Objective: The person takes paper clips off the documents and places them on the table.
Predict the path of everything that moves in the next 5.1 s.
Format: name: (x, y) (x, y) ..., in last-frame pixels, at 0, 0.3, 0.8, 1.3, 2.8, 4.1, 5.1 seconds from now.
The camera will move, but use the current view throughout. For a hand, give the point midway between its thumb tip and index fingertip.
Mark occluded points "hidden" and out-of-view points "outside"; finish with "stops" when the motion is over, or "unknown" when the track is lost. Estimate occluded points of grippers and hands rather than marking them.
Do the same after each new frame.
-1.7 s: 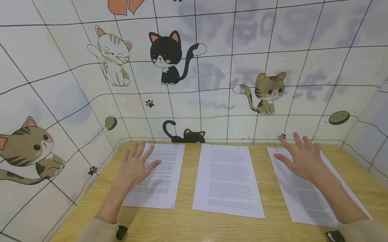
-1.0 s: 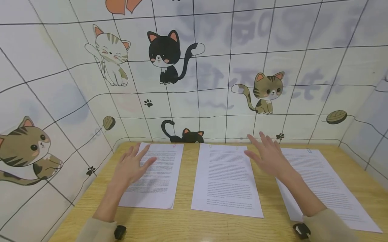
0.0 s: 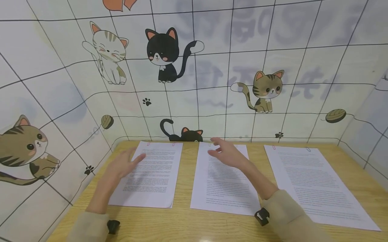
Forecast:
stack of printed white paper: (151, 174) (151, 174) (151, 174) (151, 174) (151, 176) (156, 169) (181, 167)
pink paper clip: (148, 143) (148, 143) (148, 143) (148, 143) (149, 141) (146, 124) (163, 121)
pink paper clip: (173, 144) (173, 144) (173, 144) (173, 144) (174, 146) (180, 128) (198, 121)
left hand: (142, 151) (140, 152) (134, 156) (132, 160) (134, 168) (135, 158) (157, 160)
right hand: (211, 146) (203, 149) (191, 158) (183, 166) (179, 167) (185, 161) (210, 153)

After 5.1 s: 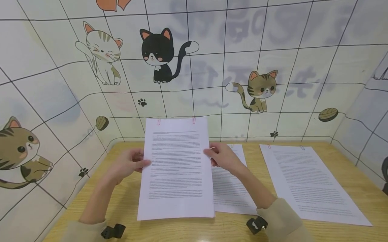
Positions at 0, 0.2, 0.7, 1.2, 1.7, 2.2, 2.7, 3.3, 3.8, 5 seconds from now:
stack of printed white paper: (176, 167) (183, 167) (198, 167) (217, 170) (223, 171) (222, 173) (222, 180) (220, 186) stops
pink paper clip: (159, 122) (163, 121) (177, 120) (193, 123) (198, 124) (197, 125) (194, 133) (188, 144) (184, 151) (183, 149)
pink paper clip: (194, 121) (199, 119) (218, 119) (235, 121) (242, 122) (241, 124) (239, 128) (233, 135) (229, 139) (230, 139)
left hand: (153, 161) (158, 162) (172, 163) (189, 167) (198, 165) (198, 168) (193, 159) (186, 146) (188, 151) (183, 147)
right hand: (206, 153) (211, 152) (225, 153) (243, 155) (249, 156) (248, 159) (248, 163) (245, 165) stops

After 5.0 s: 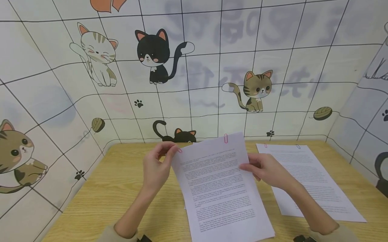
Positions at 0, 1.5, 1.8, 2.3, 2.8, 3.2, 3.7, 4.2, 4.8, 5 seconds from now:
stack of printed white paper: (219, 187) (224, 181) stops
pink paper clip: (179, 150) (171, 161) (172, 167) (172, 174) hidden hidden hidden (180, 196) stops
pink paper clip: (226, 138) (235, 131) stops
left hand: (180, 148) (176, 155) (177, 161) (176, 169) (179, 182) (180, 189) (182, 194) (182, 194) (180, 184) (180, 177)
right hand: (241, 167) (247, 159) stops

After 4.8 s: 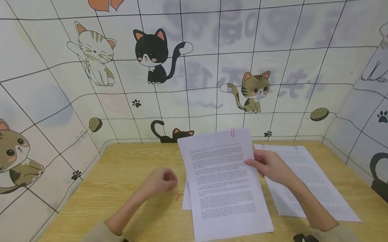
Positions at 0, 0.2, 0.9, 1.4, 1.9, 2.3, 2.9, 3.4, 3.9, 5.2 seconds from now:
pink paper clip: (233, 132) (233, 133) (235, 132) (234, 132) (231, 134) (229, 136) (227, 139) (225, 142) (225, 145) (217, 142)
left hand: (179, 185) (178, 177) (177, 155) (183, 147) (195, 142) (204, 138) (221, 135) (227, 141) (229, 144) (220, 139)

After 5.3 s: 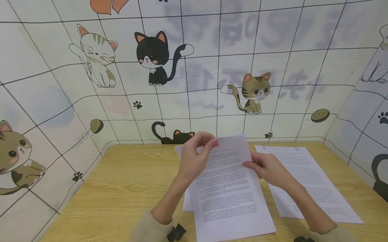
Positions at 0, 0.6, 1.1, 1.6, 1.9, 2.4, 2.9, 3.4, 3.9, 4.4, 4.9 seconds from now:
pink paper clip: (217, 143) (206, 154) (198, 162) (188, 170) (184, 178) (177, 188) (176, 193) (178, 194) stops
left hand: (220, 142) (210, 151) (201, 159) (192, 169) (187, 175) (180, 183) (179, 189) (180, 191) (180, 189) (185, 180) (193, 173)

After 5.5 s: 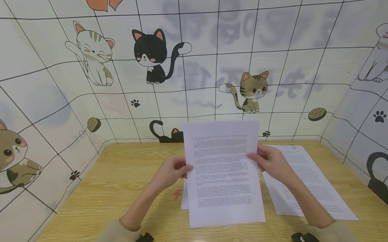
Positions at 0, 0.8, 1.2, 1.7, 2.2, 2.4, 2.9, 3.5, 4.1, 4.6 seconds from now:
stack of printed white paper: (223, 172) (216, 164) (211, 162) (201, 161) (185, 158) (178, 158) (164, 159) (150, 162) (140, 173) (139, 177)
left hand: (195, 168) (188, 159) (183, 158) (173, 155) (159, 150) (153, 148) (140, 148) (128, 149) (121, 157) (123, 161)
right hand: (248, 154) (249, 154) (245, 158) (233, 156) (216, 153) (211, 154) (196, 157) (180, 158) (169, 168) (167, 173)

